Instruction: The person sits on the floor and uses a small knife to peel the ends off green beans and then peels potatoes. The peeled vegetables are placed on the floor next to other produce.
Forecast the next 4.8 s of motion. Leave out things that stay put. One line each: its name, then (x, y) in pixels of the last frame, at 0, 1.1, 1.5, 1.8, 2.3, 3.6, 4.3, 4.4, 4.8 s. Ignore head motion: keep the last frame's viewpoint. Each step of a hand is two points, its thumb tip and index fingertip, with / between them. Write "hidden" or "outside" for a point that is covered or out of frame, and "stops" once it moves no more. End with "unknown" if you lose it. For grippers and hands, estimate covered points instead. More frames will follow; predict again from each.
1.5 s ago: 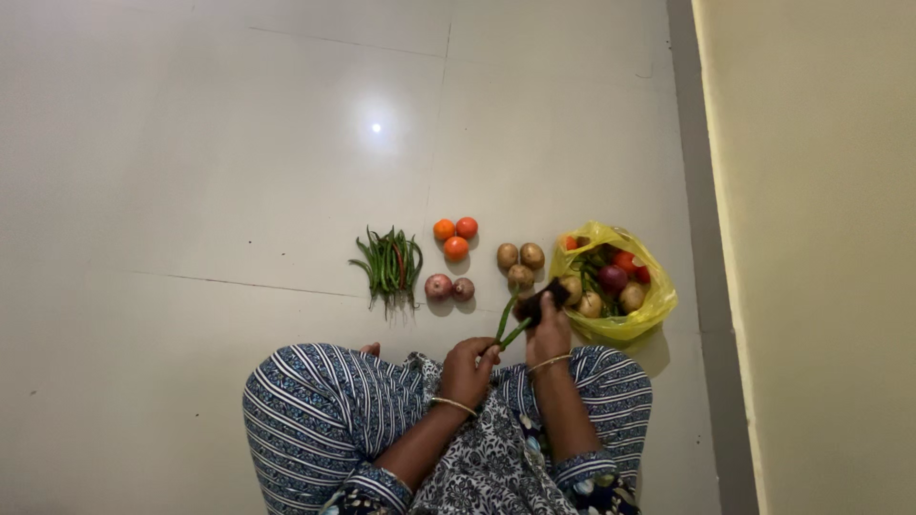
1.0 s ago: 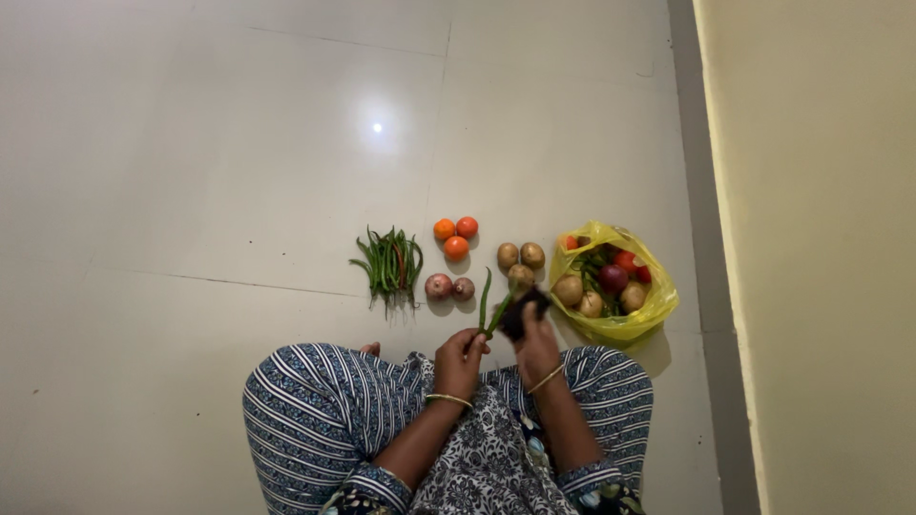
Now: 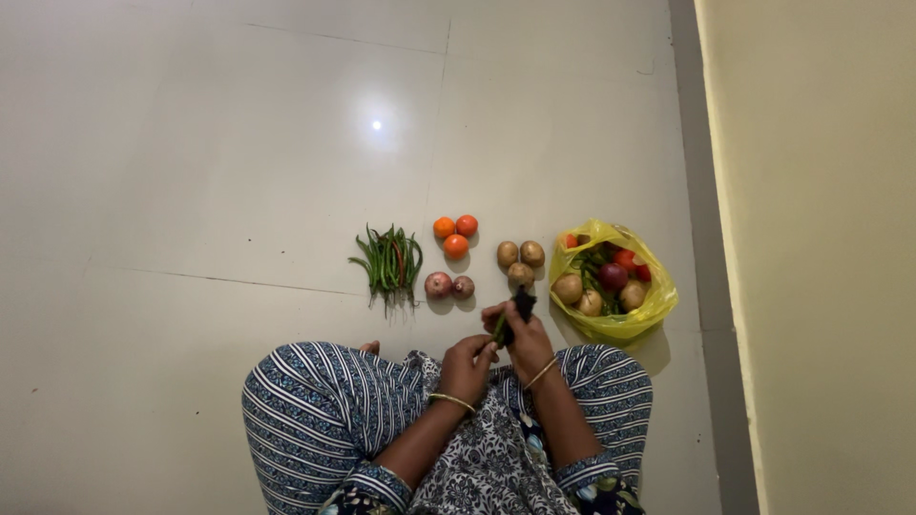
small black cloth: (520, 308) (509, 304) (492, 311) (496, 309) (498, 305) (500, 305) (488, 312) (490, 312) (526, 301)
pair of long green chilies: (507, 319) (502, 307) (494, 297) (498, 299) (500, 300) (503, 304) (496, 296) (497, 296) (511, 325)
left hand: (493, 345)/(495, 342) (492, 342)/(495, 340) (481, 337)/(483, 330) (484, 340)/(487, 335) (488, 341)/(490, 340) (491, 340)/(493, 337) (478, 337)/(480, 330) (480, 338)/(482, 333) (498, 348)/(500, 345)
right hand: (512, 303)/(492, 314) (506, 309)/(513, 301) (485, 322)/(478, 319) (486, 319)/(476, 321) (490, 316)/(477, 325) (497, 313)/(487, 317) (481, 324)/(473, 322) (482, 324)/(473, 322) (528, 301)/(509, 304)

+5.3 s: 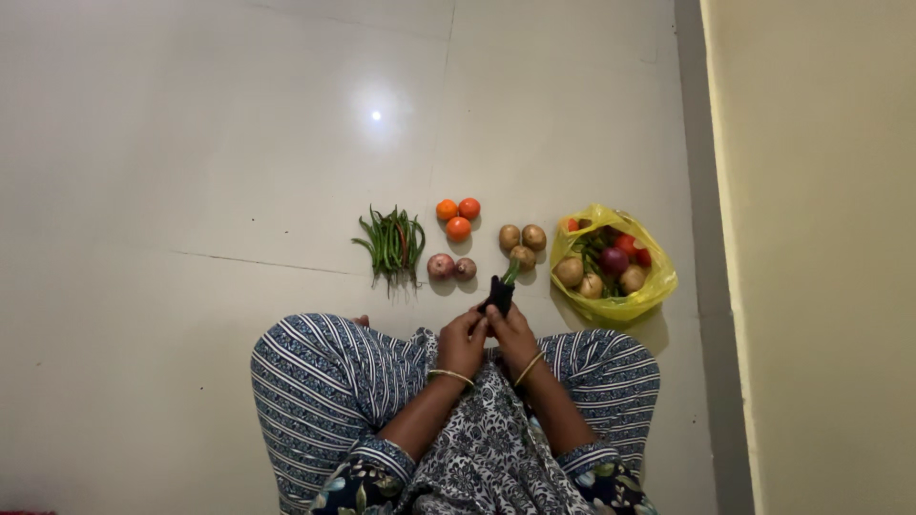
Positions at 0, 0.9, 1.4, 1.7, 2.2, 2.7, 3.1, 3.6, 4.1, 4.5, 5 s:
small black cloth: (499, 295) (555, 280) (568, 290) (563, 291) (557, 293) (555, 294) (554, 294) (551, 296) (536, 293) (592, 276) hidden
pair of long green chilies: (507, 282) (523, 315) (407, 200) (372, 202) (377, 230) (372, 245) (374, 245) (376, 244) (372, 241) hidden hidden
left hand: (486, 319)/(486, 317) (496, 340)/(497, 338) (393, 235)/(392, 232) (367, 234)/(363, 235) (374, 254)/(370, 256) (385, 265)/(378, 267) (383, 270)/(377, 275) (383, 275)/(376, 273) (386, 270)/(370, 265) (398, 241)/(387, 226) (425, 267)/(420, 246)
right hand: (491, 307)/(481, 306) (556, 281)/(543, 282) (571, 284)/(562, 282) (563, 287)/(552, 287) (558, 289)/(543, 295) (556, 290)/(541, 297) (557, 289)/(540, 296) (552, 292)/(542, 292) (531, 296)/(528, 288) (590, 274)/(599, 253) (630, 258)/(636, 262)

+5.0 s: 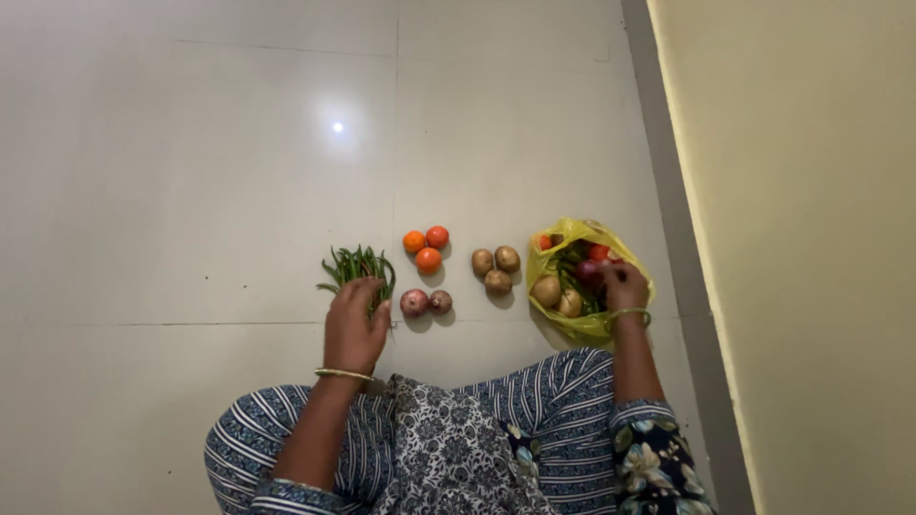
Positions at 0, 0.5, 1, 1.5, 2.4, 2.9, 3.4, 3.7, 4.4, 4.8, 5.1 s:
small black cloth: hidden hidden hidden (553, 322) (480, 356) (498, 335) (472, 336) (475, 337) (487, 330) stops
pair of long green chilies: hidden hidden (568, 267) (548, 276) (453, 308) (451, 312) (456, 306) (462, 306) (489, 302) (483, 303) (488, 309)
left hand: (386, 304)/(380, 283) (408, 303)/(407, 285) (409, 306)/(409, 288) (448, 331)/(447, 314) (454, 322)/(459, 323) (458, 325)/(459, 326) (461, 330)/(458, 335) (463, 331)/(455, 329) (469, 344)/(464, 336) (469, 343)/(468, 321) (468, 344)/(467, 340)
right hand: (602, 265)/(608, 269) (554, 269)/(562, 267) (570, 277)/(572, 271) (545, 309)/(558, 300) (468, 349)/(474, 337) (504, 318)/(505, 301) (467, 349)/(465, 317) (465, 347)/(461, 329) (478, 327)/(465, 324) (473, 328)/(465, 325) (480, 322)/(467, 321)

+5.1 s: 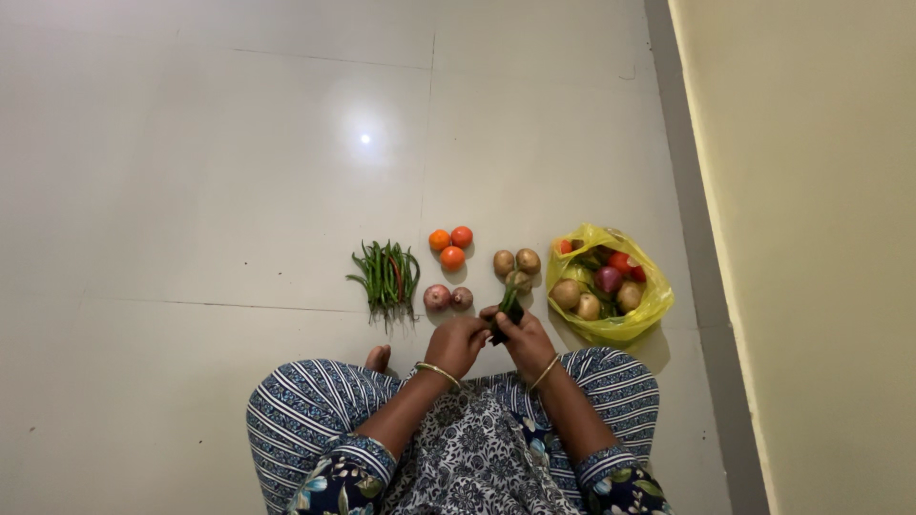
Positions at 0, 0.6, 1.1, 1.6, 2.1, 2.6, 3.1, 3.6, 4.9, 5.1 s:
small black cloth: (505, 322) (527, 303) (516, 306) (481, 311) (496, 312) (491, 314) (493, 315) (505, 312) (518, 308) (527, 306)
pair of long green chilies: (508, 302) (507, 308) (497, 295) (485, 286) (500, 299) (498, 296) (501, 298) (513, 301) (510, 311) (511, 313)
right hand: (500, 315)/(487, 313) (529, 299)/(519, 291) (521, 302)/(519, 289) (480, 328)/(471, 303) (493, 316)/(509, 289) (492, 315)/(485, 307) (497, 311)/(487, 308) (517, 303)/(502, 301) (527, 300)/(513, 295) (535, 297)/(524, 293)

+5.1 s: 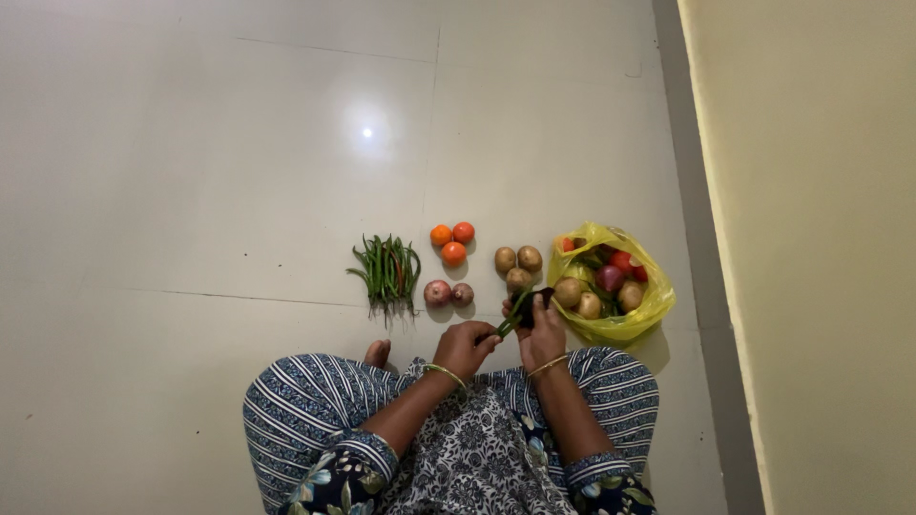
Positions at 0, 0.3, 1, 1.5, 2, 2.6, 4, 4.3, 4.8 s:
small black cloth: (531, 305) (499, 312) (526, 307) (490, 317) (525, 306) (489, 316) (508, 312) (531, 305) (491, 313)
pair of long green chilies: (515, 312) (498, 297) (517, 323) (500, 297) (517, 322) (499, 293) (512, 309) (516, 325) (499, 290)
right hand: (540, 297)/(528, 292) (502, 308)/(493, 302) (537, 295)/(520, 292) (492, 312)/(484, 308) (536, 294)/(519, 290) (492, 313)/(485, 309) (519, 302)/(504, 299) (545, 294)/(526, 292) (494, 309)/(486, 303)

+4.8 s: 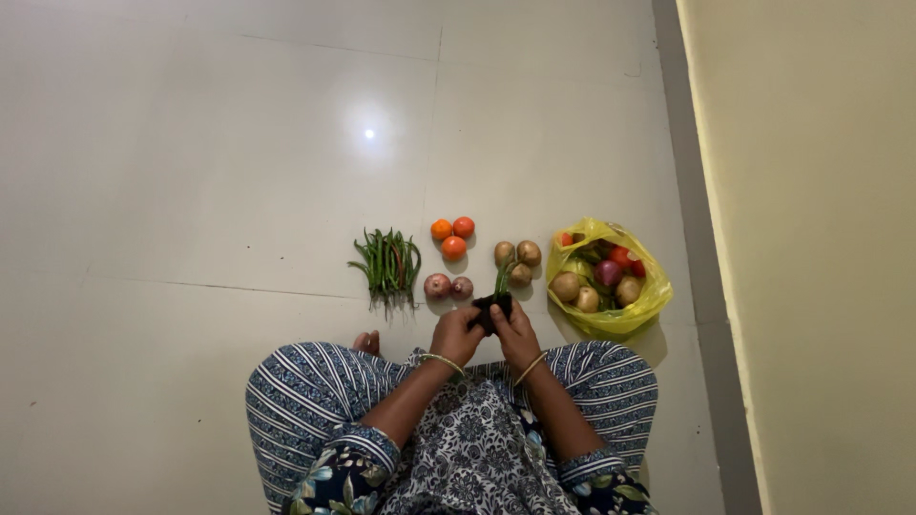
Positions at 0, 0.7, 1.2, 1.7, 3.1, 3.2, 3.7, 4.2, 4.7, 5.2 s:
small black cloth: (491, 310) (518, 305) (491, 315) (525, 303) (489, 314) (492, 312) (533, 301) (492, 312) (527, 301) (489, 314)
pair of long green chilies: (499, 288) (514, 319) (500, 292) (518, 323) (495, 287) (500, 289) (517, 311) (500, 296) (517, 323) (499, 294)
left hand: (484, 326)/(485, 323) (502, 344)/(499, 343) (487, 335)/(488, 336) (504, 349)/(502, 347) (485, 326)/(487, 326) (485, 326)/(487, 326) (502, 337)/(501, 336) (488, 332)/(488, 335) (505, 349)/(502, 347) (486, 333)/(487, 334)
right hand: (495, 307)/(487, 300) (531, 293)/(515, 291) (495, 309)/(486, 308) (540, 290)/(520, 287) (493, 307)/(484, 305) (497, 306)/(486, 306) (543, 290)/(530, 287) (494, 310)/(485, 308) (540, 288)/(522, 288) (493, 309)/(485, 307)

